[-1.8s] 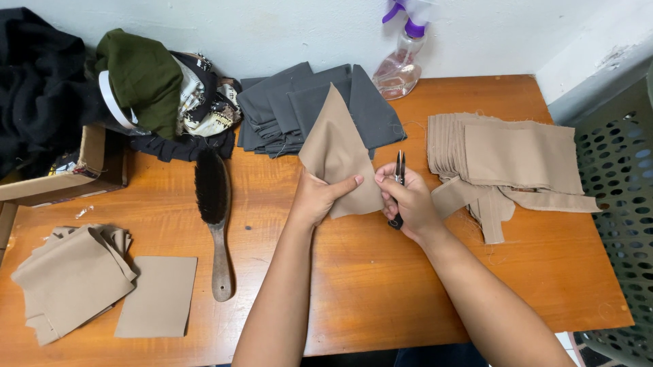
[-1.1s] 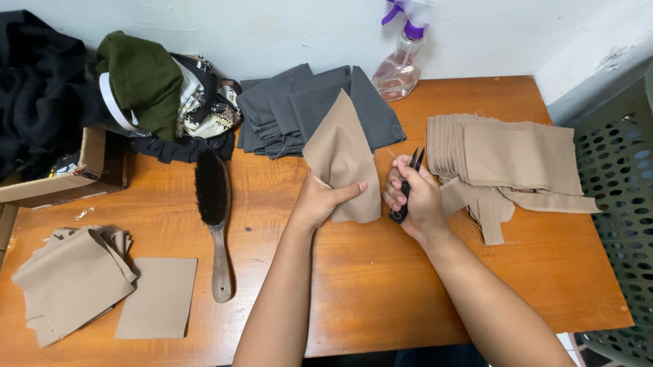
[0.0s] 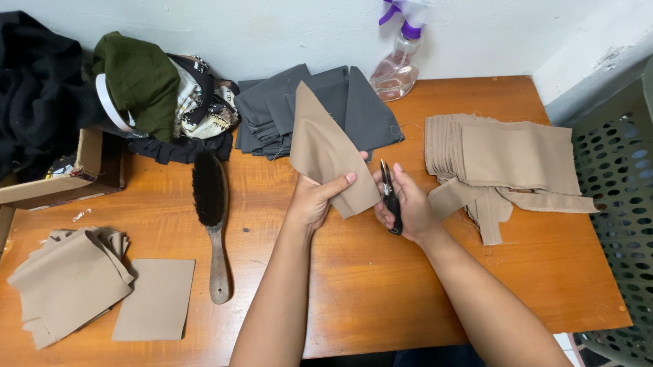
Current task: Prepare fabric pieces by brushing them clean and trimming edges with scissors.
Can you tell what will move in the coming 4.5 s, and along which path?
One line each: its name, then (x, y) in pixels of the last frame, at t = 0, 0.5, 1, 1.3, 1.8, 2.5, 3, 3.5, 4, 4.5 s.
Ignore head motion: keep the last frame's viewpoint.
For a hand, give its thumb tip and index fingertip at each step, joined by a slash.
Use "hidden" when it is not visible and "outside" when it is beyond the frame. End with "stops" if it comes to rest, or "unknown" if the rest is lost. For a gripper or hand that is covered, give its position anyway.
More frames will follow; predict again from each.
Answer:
left hand: (364, 177)/(348, 146) (370, 184)/(348, 151) (373, 190)/(347, 148) (372, 190)/(346, 149) (372, 190)/(345, 148) (374, 190)/(345, 150) (374, 189)/(346, 149) (373, 189)/(346, 148) (375, 189)/(349, 150) (379, 189)/(350, 149)
right hand: (396, 164)/(370, 181) (380, 173)/(365, 203) stops

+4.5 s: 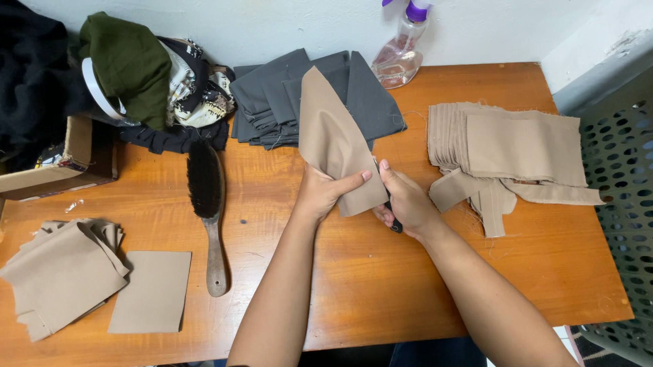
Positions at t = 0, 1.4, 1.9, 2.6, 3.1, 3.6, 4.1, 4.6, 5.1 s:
left hand: (380, 180)/(351, 138) (380, 183)/(352, 140) (379, 187)/(352, 142) (381, 186)/(353, 142) (380, 186)/(350, 141) (380, 186)/(351, 140) (384, 188)/(356, 140) (384, 192)/(357, 141) (386, 194)/(360, 141)

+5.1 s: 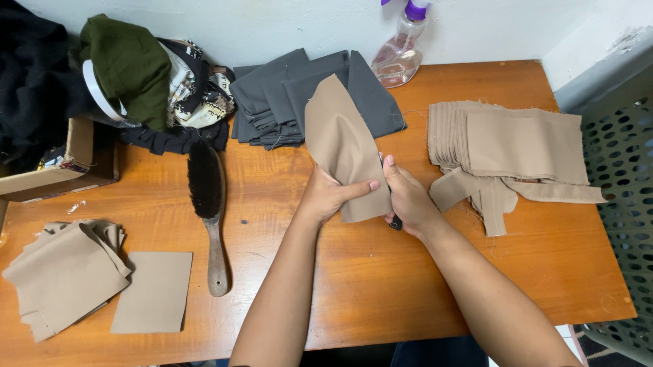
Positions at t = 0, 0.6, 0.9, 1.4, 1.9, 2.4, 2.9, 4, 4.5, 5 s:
tan fabric piece: (344, 149) (344, 148) (344, 146) (332, 152) (341, 166) (346, 165) (339, 161) (347, 176) (344, 178) (342, 172)
black thread snips: (391, 192) (392, 191) (393, 188) (389, 191) (400, 179) (403, 179) (402, 174) (400, 181) stops
left hand: (386, 194)/(359, 141) (385, 193)/(359, 140) (389, 190)/(362, 138) (325, 152)/(312, 130) (342, 165)/(330, 142) (367, 166)/(350, 141) (360, 162)/(338, 137) (352, 155)/(349, 141) (353, 162)/(348, 144) (368, 163)/(351, 137)
right hand: (390, 152)/(371, 187) (390, 150)/(372, 186) (407, 143)/(377, 178) (366, 188)/(371, 190) (384, 160)/(374, 161) (384, 162)/(377, 166) (378, 165)/(377, 163) (378, 171)/(377, 168) (379, 168)/(379, 168) (381, 166)/(377, 165)

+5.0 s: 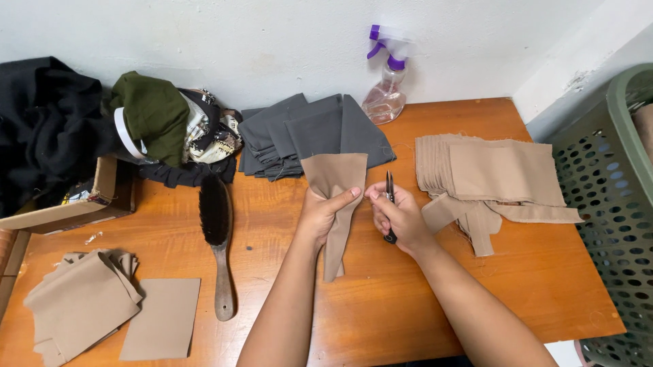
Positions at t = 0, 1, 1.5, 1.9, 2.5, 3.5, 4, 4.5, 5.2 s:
tan fabric piece: (338, 201) (341, 204) (342, 204) (341, 203) (342, 203) (352, 203) (348, 202) (350, 203) (353, 207)
black thread snips: (390, 206) (392, 205) (405, 198) (403, 196) (424, 190) (381, 213) (382, 206) (380, 213) (382, 212)
left hand: (362, 192)/(346, 169) (357, 196)/(345, 182) (364, 190)/(347, 173) (364, 185)/(344, 167) (363, 189)/(345, 172) (356, 173)/(338, 167) (355, 175)/(339, 170) (372, 186)/(349, 175) (376, 186)/(352, 174)
right hand: (373, 194)/(369, 193) (371, 201)/(370, 198) (392, 182)/(389, 180) (389, 180)/(382, 178) (415, 171)/(409, 169) (381, 187)/(360, 205) (355, 203)/(363, 204) (379, 187)/(365, 207) (383, 188)/(359, 198)

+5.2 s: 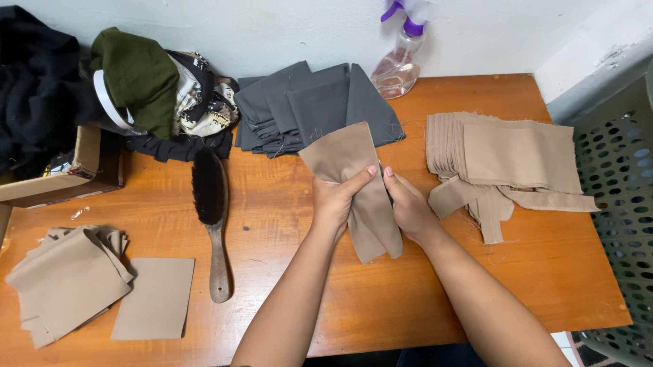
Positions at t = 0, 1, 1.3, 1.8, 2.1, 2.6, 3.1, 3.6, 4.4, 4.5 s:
right hand: (390, 168)/(364, 179) (390, 165)/(362, 178) (391, 168)/(367, 179) (388, 167)/(364, 179) (389, 166)/(362, 178) (389, 167)/(365, 178) (388, 167)/(361, 178) (388, 165)/(360, 176) (389, 163)/(385, 191) (391, 162)/(391, 192)

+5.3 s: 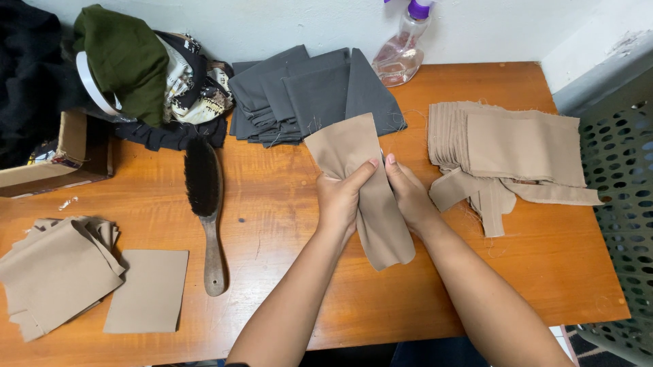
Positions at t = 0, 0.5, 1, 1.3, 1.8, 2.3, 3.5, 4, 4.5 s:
tan fabric piece: (367, 188) (368, 188) (369, 188) (369, 188) (374, 191) (377, 194) stops
left hand: (383, 160)/(362, 155) (382, 161)/(362, 154) (384, 161)/(362, 153) (384, 160)/(362, 153) (390, 163)/(369, 153) (392, 166)/(371, 155) (393, 169)/(371, 155) stops
right hand: (389, 151)/(364, 172) (391, 153)/(366, 174) (390, 149)/(367, 173) (389, 147)/(365, 173) (399, 151)/(378, 170) (411, 157)/(394, 170) (417, 158)/(394, 171) (416, 157)/(394, 172) (413, 161)/(395, 177)

